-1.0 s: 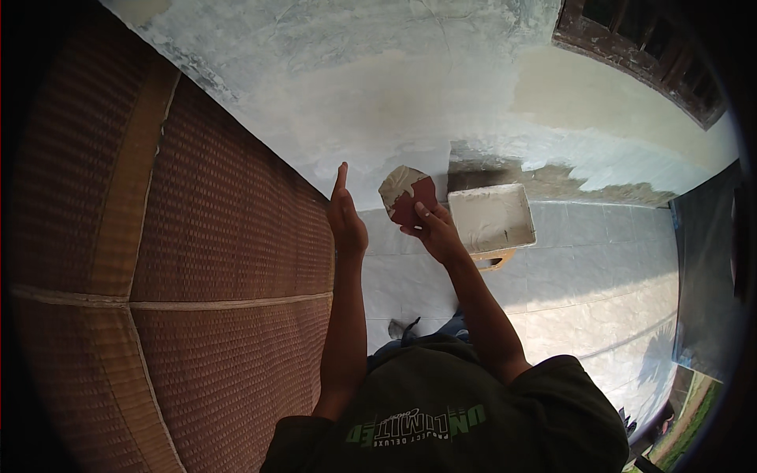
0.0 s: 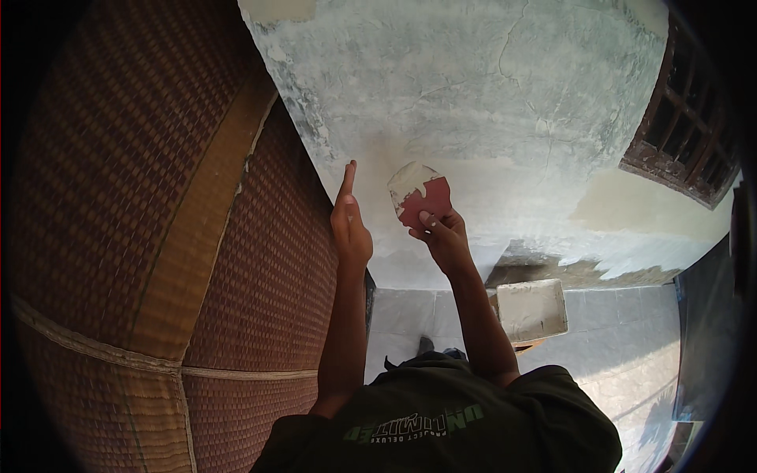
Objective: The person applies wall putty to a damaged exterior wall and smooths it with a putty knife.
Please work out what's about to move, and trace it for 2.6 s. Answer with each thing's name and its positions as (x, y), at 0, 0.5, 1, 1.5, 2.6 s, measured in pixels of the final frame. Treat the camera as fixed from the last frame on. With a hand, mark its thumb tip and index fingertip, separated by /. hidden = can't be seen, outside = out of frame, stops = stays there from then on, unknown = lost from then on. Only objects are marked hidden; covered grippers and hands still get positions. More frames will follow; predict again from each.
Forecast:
red plastic putty scraper: (420, 197) (398, 42) outside outside (332, 50)
right hand: (425, 212)/(419, 202) (397, 57)/(397, 47) (344, 3)/outside (348, 11)/outside (351, 63)/(334, 46)

